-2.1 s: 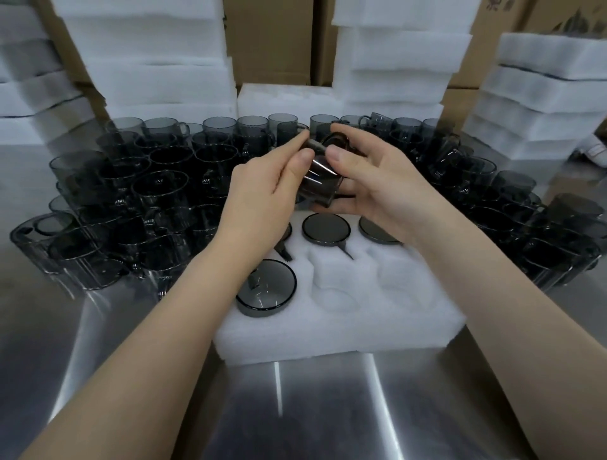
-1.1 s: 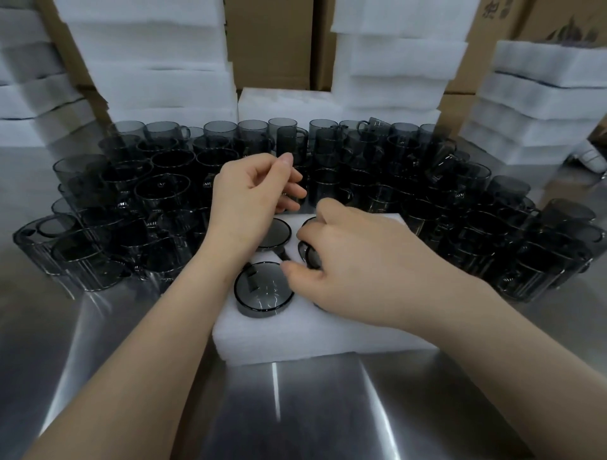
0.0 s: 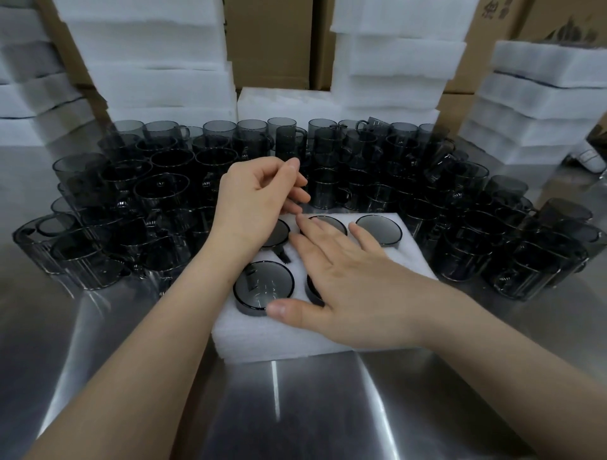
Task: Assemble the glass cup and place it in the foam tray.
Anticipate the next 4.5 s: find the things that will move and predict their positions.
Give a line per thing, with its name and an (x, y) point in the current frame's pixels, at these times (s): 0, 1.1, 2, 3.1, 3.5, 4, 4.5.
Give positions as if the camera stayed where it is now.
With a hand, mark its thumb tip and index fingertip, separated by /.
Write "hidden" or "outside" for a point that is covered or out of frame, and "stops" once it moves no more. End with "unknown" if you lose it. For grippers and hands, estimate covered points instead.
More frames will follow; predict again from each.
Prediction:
smoky glass cup with handle: (316, 290) (319, 299) (334, 285) stops
smoky glass cup with handle: hidden hidden (366, 143) (298, 168) (304, 176) (303, 168) (311, 179)
left hand: (291, 160)/(303, 185) (286, 160)/(300, 182) (281, 161)/(295, 182) (329, 201)/(291, 138) (325, 203)/(314, 147) (322, 195)/(307, 134) (338, 205)/(324, 151)
right hand: (269, 301)/(286, 224) (279, 251)/(283, 195) (377, 150)/(364, 144) (290, 171)/(286, 164) (292, 185)/(310, 171) (323, 147)/(310, 149) (296, 156)/(327, 166)

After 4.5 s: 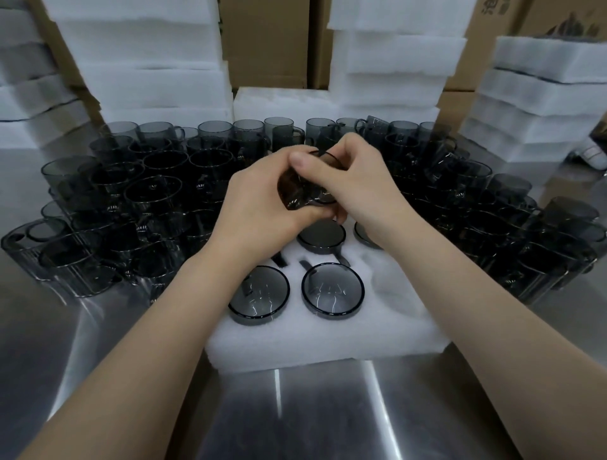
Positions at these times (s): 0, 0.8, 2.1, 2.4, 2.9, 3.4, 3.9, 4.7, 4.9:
smoky glass cup with handle: (308, 180) (314, 182) (295, 154) (284, 147) (297, 158) (298, 169) (299, 167) (316, 169) (316, 170)
left hand: (336, 207)/(321, 151) (320, 213)/(315, 152) (308, 177)/(296, 148) (287, 150)/(293, 157) (320, 181)/(296, 164) (329, 186)/(304, 150) (323, 174)/(305, 154) (332, 200)/(317, 130) (328, 198)/(311, 134)
right hand: (292, 156)/(325, 167) (304, 161)/(323, 154) (326, 135)/(327, 177) (322, 145)/(310, 161) (336, 111)/(339, 173) (319, 143)/(322, 152) (327, 134)/(324, 156) (311, 147)/(300, 142) (321, 137)/(303, 136)

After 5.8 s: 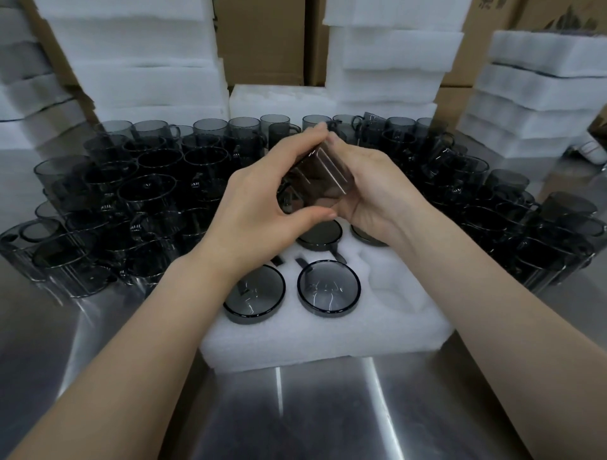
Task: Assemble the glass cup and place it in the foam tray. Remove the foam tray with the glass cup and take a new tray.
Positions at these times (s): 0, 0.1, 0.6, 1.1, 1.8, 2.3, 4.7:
smoky glass cup with handle: (319, 174) (317, 176) (306, 171) (320, 178) (352, 191) (391, 277) hidden
left hand: (330, 214)/(320, 132) (322, 214)/(322, 130) (326, 197)/(295, 113) (335, 217)/(328, 128) (273, 149)/(290, 148) (275, 160)/(299, 169) unknown
right hand: (324, 132)/(299, 146) (325, 130)/(294, 140) (300, 158)/(281, 150) (319, 137)/(296, 140) (328, 139)/(322, 149) (358, 231)/(352, 245) unknown

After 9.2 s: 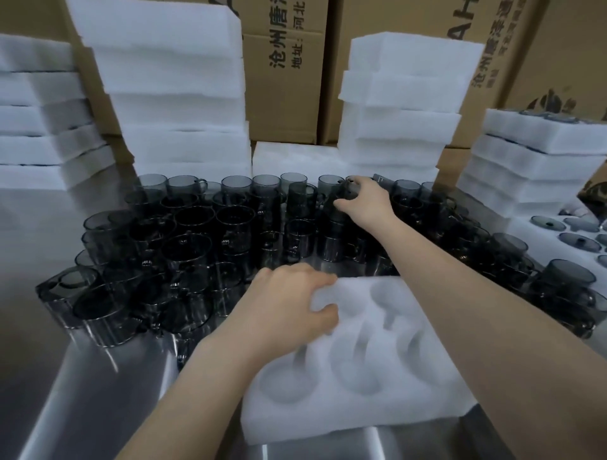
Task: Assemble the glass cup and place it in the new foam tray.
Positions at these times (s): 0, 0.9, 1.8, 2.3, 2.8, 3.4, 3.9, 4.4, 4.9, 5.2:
empty white foam tray: (356, 356) (353, 368) stops
smoky glass cup with handle: (341, 197) (334, 249) (336, 247) (326, 234) (337, 243) (325, 227) (328, 246) (341, 242) (345, 244) (320, 222)
left hand: (335, 304)/(339, 268) (353, 280)/(350, 235) (361, 282)/(339, 228) (343, 261)/(332, 224) (354, 276)/(343, 230) (351, 255)/(320, 219) (349, 283)/(338, 236) (353, 279)/(342, 234) (360, 279)/(345, 239) (347, 252)/(314, 219)
right hand: (336, 200)/(350, 184) (330, 254)/(320, 228) (336, 223)/(333, 234) (338, 252)/(325, 226) (349, 216)/(344, 234) (351, 225)/(331, 210) (339, 258)/(345, 229) (353, 229)/(340, 224) (352, 220)/(350, 230) (344, 223)/(347, 247)

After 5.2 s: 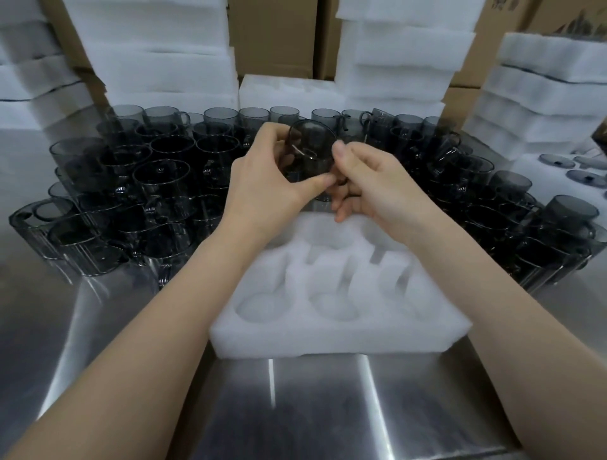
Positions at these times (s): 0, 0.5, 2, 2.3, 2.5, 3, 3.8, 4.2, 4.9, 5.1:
smoky glass cup with handle: (309, 149) (304, 151) (313, 159) (308, 150) (327, 147) (328, 163) (333, 168) (341, 168) (331, 171) (338, 171)
left hand: (336, 175)/(301, 141) (324, 151)/(308, 140) (344, 172)/(305, 143) (346, 170)/(294, 124) (355, 181)/(323, 126) (338, 187)/(335, 131) (357, 198)/(340, 127) (351, 205)/(353, 131) (345, 198)/(338, 130) (349, 202)/(345, 127)
right hand: (334, 144)/(337, 172) (345, 145)/(332, 162) (343, 145)/(348, 136) (323, 150)/(317, 152) (345, 138)/(343, 128) (331, 150)/(322, 129) (347, 130)/(317, 150) (352, 132)/(320, 142) (349, 146)/(330, 146) (349, 141)/(343, 145)

